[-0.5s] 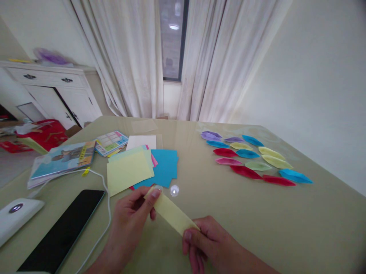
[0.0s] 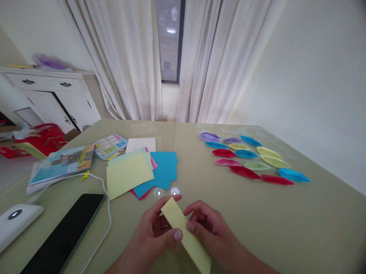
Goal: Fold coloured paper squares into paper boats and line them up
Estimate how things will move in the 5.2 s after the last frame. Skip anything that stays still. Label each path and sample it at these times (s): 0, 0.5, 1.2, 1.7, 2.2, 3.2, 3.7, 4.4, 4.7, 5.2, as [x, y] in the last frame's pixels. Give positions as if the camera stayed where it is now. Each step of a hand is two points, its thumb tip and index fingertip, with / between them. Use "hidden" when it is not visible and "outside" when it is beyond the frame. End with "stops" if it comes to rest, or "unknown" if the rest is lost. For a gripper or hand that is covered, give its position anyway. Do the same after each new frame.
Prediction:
pale yellow origami paper: [188, 237] [188, 226] [186, 228] [191, 222] [189, 223] [183, 214] [182, 208] [181, 205] stops
left hand: [181, 224]/[180, 201] [178, 217]/[179, 204] [175, 215]/[174, 191] [177, 217]/[172, 223] [173, 215]/[176, 203] [183, 264]/[193, 227] [167, 266]/[185, 239] [167, 271]/[185, 249] [166, 262]/[182, 246] [176, 265]/[184, 246]
right hand: [187, 222]/[185, 218] [192, 216]/[185, 219] [190, 217]/[188, 208] [196, 200]/[192, 203] [201, 193]/[197, 198] [188, 240]/[186, 227] [191, 241]/[186, 246] [191, 233]/[191, 234] [191, 231]/[192, 231] [192, 231]/[192, 230]

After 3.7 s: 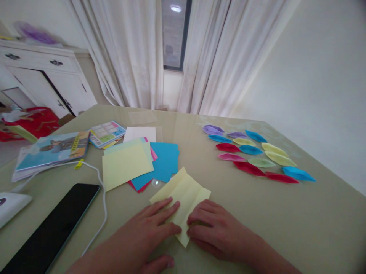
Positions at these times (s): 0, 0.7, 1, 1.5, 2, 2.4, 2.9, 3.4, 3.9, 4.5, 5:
left hand: [166, 260]/[186, 234] [166, 265]/[185, 244] [165, 256]/[182, 241] [175, 259]/[184, 240] [180, 257]/[187, 235] [180, 256]/[188, 236] [179, 257]/[188, 236] [177, 255]/[188, 234] [178, 261]/[190, 236] [187, 262]/[189, 235] [180, 243]/[181, 238]
right hand: [192, 237]/[187, 240] [192, 227]/[192, 229] [192, 226]/[193, 226] [192, 225]/[193, 225] [192, 225]/[192, 225] [192, 224]/[191, 224] [192, 224]/[189, 226] [195, 232]/[191, 232] [194, 238]/[194, 242] [194, 243]/[198, 244] [196, 249]/[197, 241]

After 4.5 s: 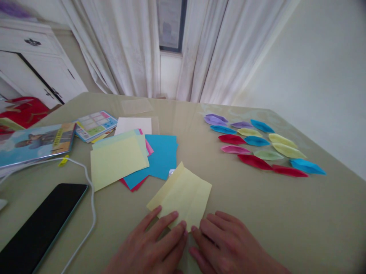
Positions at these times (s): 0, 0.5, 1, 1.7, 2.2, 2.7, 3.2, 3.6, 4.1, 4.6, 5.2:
pale yellow origami paper: [181, 197] [182, 200] [183, 204] [177, 196] stops
left hand: [187, 267]/[188, 237] [179, 249]/[179, 242] [161, 212]/[170, 206] [175, 225]/[180, 229] [176, 223]/[180, 228] [169, 232]/[180, 224] [168, 239]/[180, 228] [167, 238]/[180, 228] [169, 231]/[178, 222] [172, 237]/[178, 225] [167, 223]/[160, 233]
right hand: [194, 244]/[199, 245] [197, 249]/[198, 240] [201, 226]/[194, 211] [191, 231]/[186, 229] [188, 227]/[186, 227] [190, 231]/[185, 225] [193, 237]/[190, 234] [194, 235]/[190, 233] [192, 240]/[186, 233] [191, 240]/[185, 233] [192, 238]/[188, 235]

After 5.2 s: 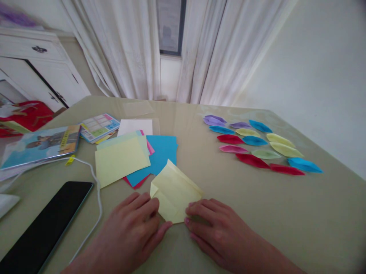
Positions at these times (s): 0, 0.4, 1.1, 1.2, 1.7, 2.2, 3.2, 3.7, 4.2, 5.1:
pale yellow origami paper: [175, 193] [179, 193] [186, 198] stops
left hand: [168, 218]/[161, 227] [171, 210]/[171, 187] [173, 224]/[181, 216] [177, 235]/[183, 228] [173, 236]/[180, 233] [176, 236]/[182, 232] [176, 239]/[180, 229] [180, 240]/[184, 229] [181, 240]/[186, 229] [179, 239]/[181, 233]
right hand: [192, 233]/[187, 230] [185, 238]/[180, 228] [194, 218]/[189, 220] [193, 222]/[189, 222] [191, 234]/[191, 236] [194, 224]/[192, 226] [195, 220]/[194, 222] stops

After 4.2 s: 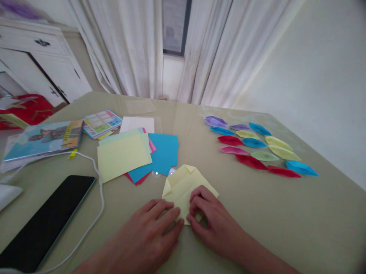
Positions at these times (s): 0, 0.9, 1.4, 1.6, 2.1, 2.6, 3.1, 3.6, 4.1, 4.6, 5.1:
left hand: [180, 236]/[185, 225] [179, 234]/[180, 229] [181, 236]/[184, 230] [183, 237]/[186, 232] [183, 237]/[184, 235] [183, 238]/[187, 233] stops
right hand: [193, 218]/[192, 218] [194, 219]/[193, 219] [193, 218]/[191, 217] [191, 222]/[189, 225] [189, 232]/[195, 239] [191, 229]/[200, 236] [189, 230]/[201, 236] [187, 234]/[200, 238] [187, 231]/[200, 235] [187, 233]/[198, 234] [189, 232]/[196, 232]

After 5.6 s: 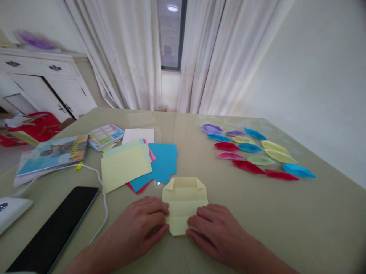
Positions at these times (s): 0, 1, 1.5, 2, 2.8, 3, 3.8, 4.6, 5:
pale yellow origami paper: [185, 205] [184, 207] [182, 204] [182, 203] [181, 203] [180, 203] [180, 204] [179, 200] [178, 198]
left hand: [165, 223]/[168, 230] [176, 228]/[178, 223] [180, 248]/[179, 227] [183, 233]/[178, 232] [179, 234]/[178, 237] unknown
right hand: [189, 231]/[192, 230] [186, 237]/[189, 227] [185, 239]/[188, 230] [184, 233]/[187, 235] [186, 236]/[188, 232] [188, 235]/[192, 239] [188, 238]/[189, 237] [191, 233]/[191, 233] [192, 236]/[191, 233]

